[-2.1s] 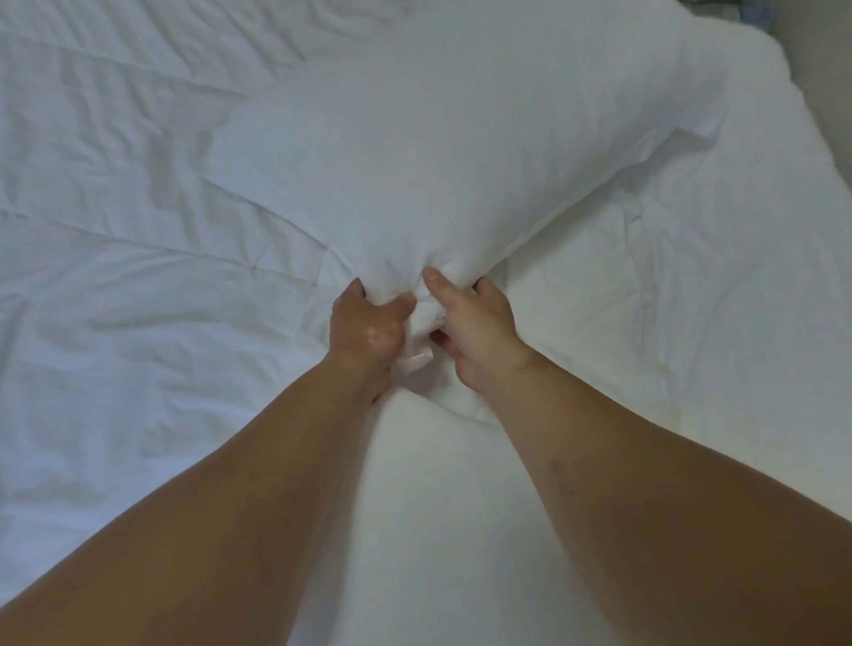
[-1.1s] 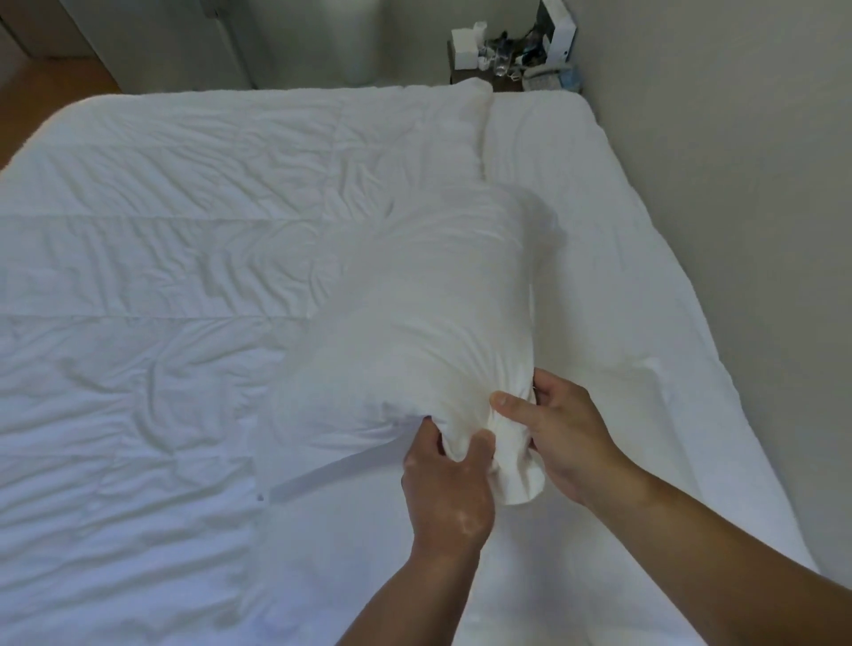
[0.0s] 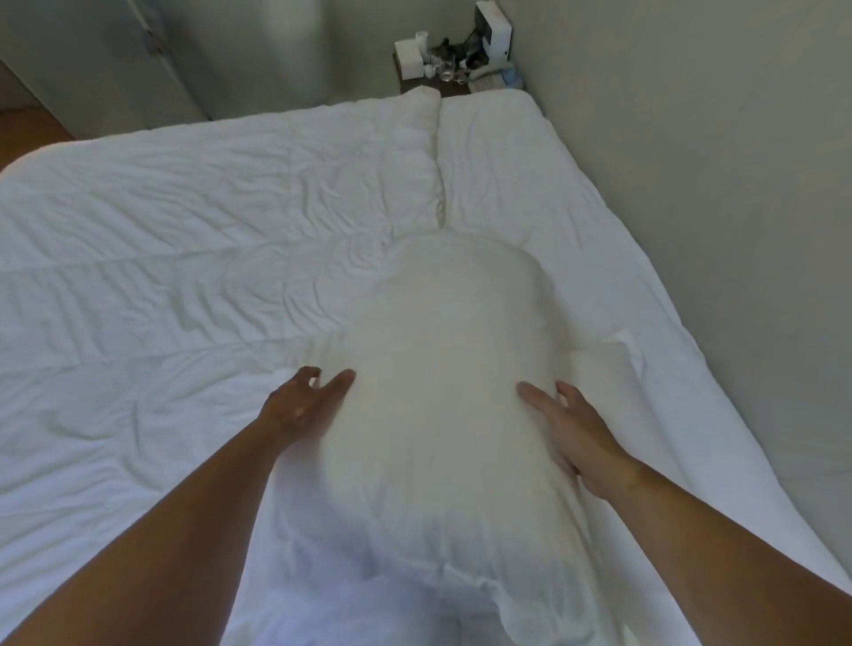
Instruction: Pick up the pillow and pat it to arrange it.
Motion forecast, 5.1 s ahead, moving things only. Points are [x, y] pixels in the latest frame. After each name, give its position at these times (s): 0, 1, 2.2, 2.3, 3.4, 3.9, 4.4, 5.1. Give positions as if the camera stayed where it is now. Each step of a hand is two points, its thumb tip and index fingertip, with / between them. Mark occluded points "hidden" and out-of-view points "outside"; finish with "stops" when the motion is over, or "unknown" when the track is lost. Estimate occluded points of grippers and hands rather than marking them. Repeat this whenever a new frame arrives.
white pillow: [442, 406] [624, 376] outside outside outside [839, 423] [826, 396] [834, 408]
left hand: [353, 366]/[325, 376] [637, 363]/[594, 339] outside outside [805, 295]/[812, 275] [775, 306]/[787, 281] [757, 280]/[775, 256] [731, 278]/[747, 243]
right hand: [518, 385]/[548, 377] [673, 543]/[688, 406] outside outside outside outside outside outside

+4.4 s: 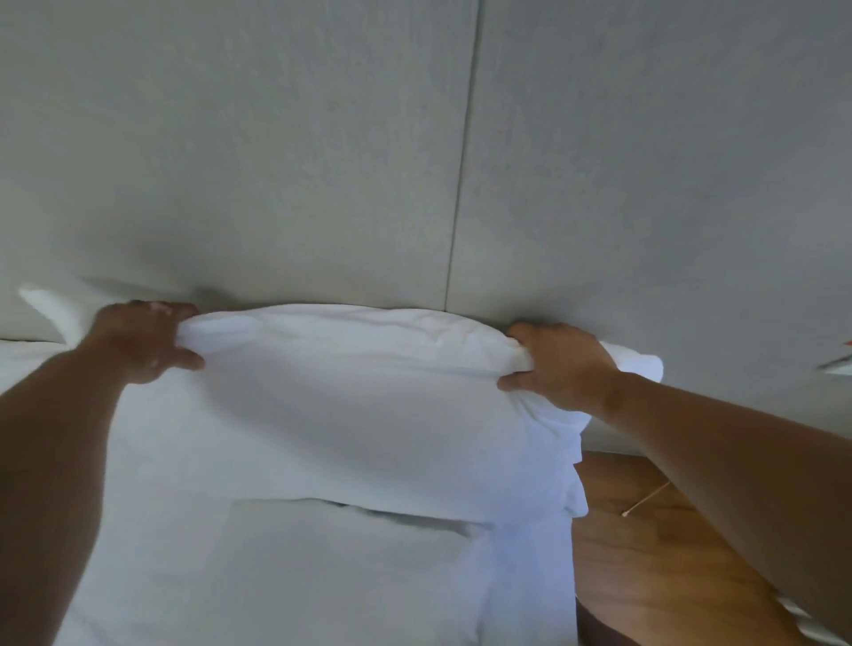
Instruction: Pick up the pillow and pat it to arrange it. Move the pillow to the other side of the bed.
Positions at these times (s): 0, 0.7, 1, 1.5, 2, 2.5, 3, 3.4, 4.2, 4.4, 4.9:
white pillow: [353, 406] [354, 443] [354, 443] [354, 443] [354, 443] [354, 443] [354, 443] hidden hidden hidden hidden
white pillow: [326, 586] [326, 586] [326, 586] [326, 586] outside outside outside outside hidden hidden hidden
left hand: [208, 364]/[197, 322] [163, 427]/[129, 379] outside outside outside outside unknown
right hand: [498, 382]/[506, 344] [476, 454]/[460, 393] [426, 627]/[389, 551] outside outside/[310, 558] outside/[298, 628] outside outside unknown

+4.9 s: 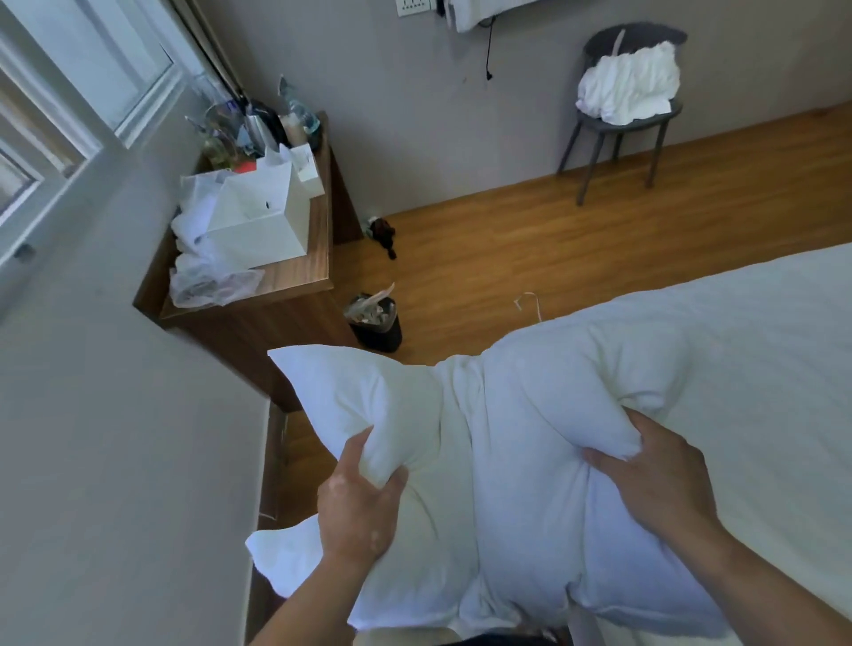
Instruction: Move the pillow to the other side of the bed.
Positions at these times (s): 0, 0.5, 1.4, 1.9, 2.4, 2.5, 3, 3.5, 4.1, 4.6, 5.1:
white pillow: [479, 480] [444, 367] [492, 247] [543, 205] [626, 187] [644, 182] [732, 162] [833, 144] outside outside outside
left hand: [403, 462]/[370, 426] [355, 275]/[332, 251] [454, 120]/[442, 106] [518, 74]/[516, 60] [628, 45]/[627, 32] [650, 38]/[648, 26] [760, 11]/[761, 0] outside outside outside outside
right hand: [584, 444]/[597, 417] [476, 282]/[517, 256] [537, 134]/[570, 122] [585, 92]/[619, 83] [691, 70]/[732, 63] [715, 62]/[757, 55] [824, 28]/outside outside outside outside outside

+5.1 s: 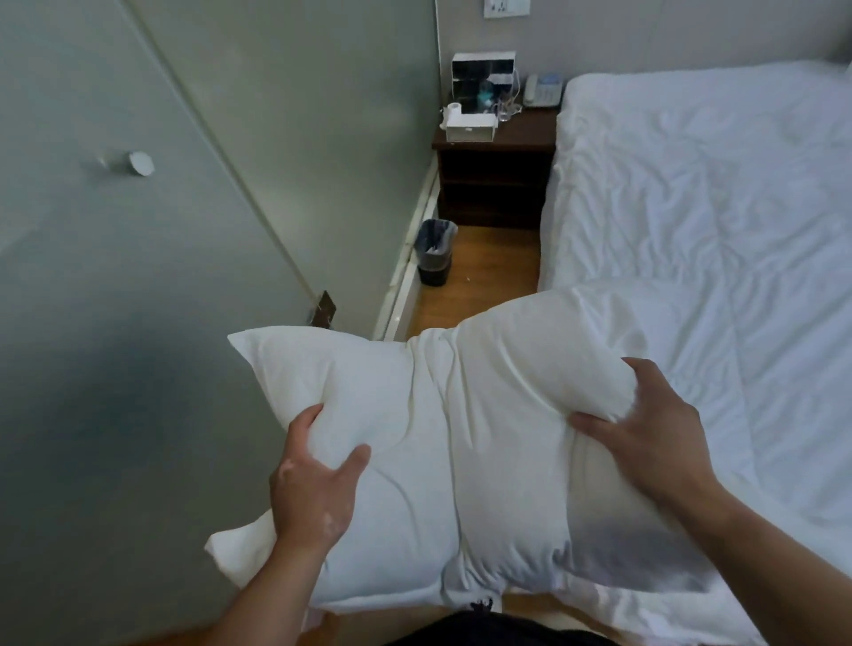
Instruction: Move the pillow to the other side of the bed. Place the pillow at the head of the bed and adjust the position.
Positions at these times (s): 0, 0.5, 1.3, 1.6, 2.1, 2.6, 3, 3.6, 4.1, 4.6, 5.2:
white pillow: [457, 456] [455, 272] [515, 110] [528, 75] [556, 30] [618, 14] [653, 21] [655, 71] [649, 79] [637, 84] [647, 18]
left hand: [365, 443]/[321, 409] [400, 251]/[380, 225] [472, 98]/[458, 81] [491, 66]/[478, 51] [531, 19]/[525, 6] [596, 1]/outside [633, 2]/outside [622, 55]/[613, 51] [655, 57]/[656, 63] [644, 60]/[635, 79] [633, 5]/[625, 9]
right hand: [575, 412]/[615, 364] [548, 260]/[594, 236] [584, 105]/[618, 89] [591, 70]/[622, 55] [610, 29]/[641, 16] [668, 18]/[699, 10] [704, 26]/[735, 21] [713, 80]/[741, 87] [698, 62]/[721, 70] [681, 71]/[693, 89] [692, 10]/[705, 12]

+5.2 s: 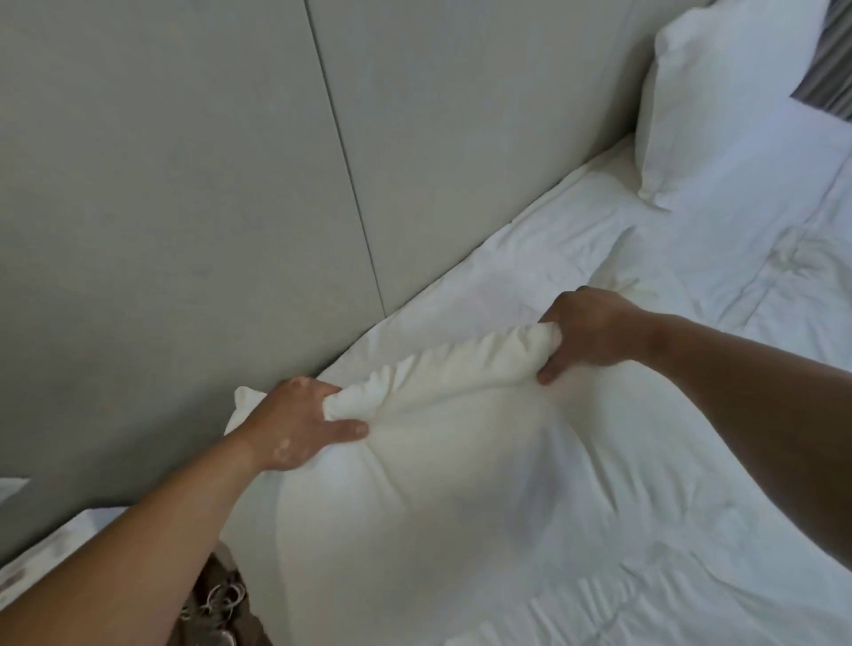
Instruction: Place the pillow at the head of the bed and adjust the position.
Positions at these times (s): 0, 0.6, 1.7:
white pillow: [446, 459] [407, 306] [403, 285]
left hand: [370, 429]/[346, 429] [333, 280]/[306, 283] [341, 286]/[306, 269]
right hand: [539, 384]/[552, 356] [477, 227]/[494, 203] [476, 214]/[450, 179]

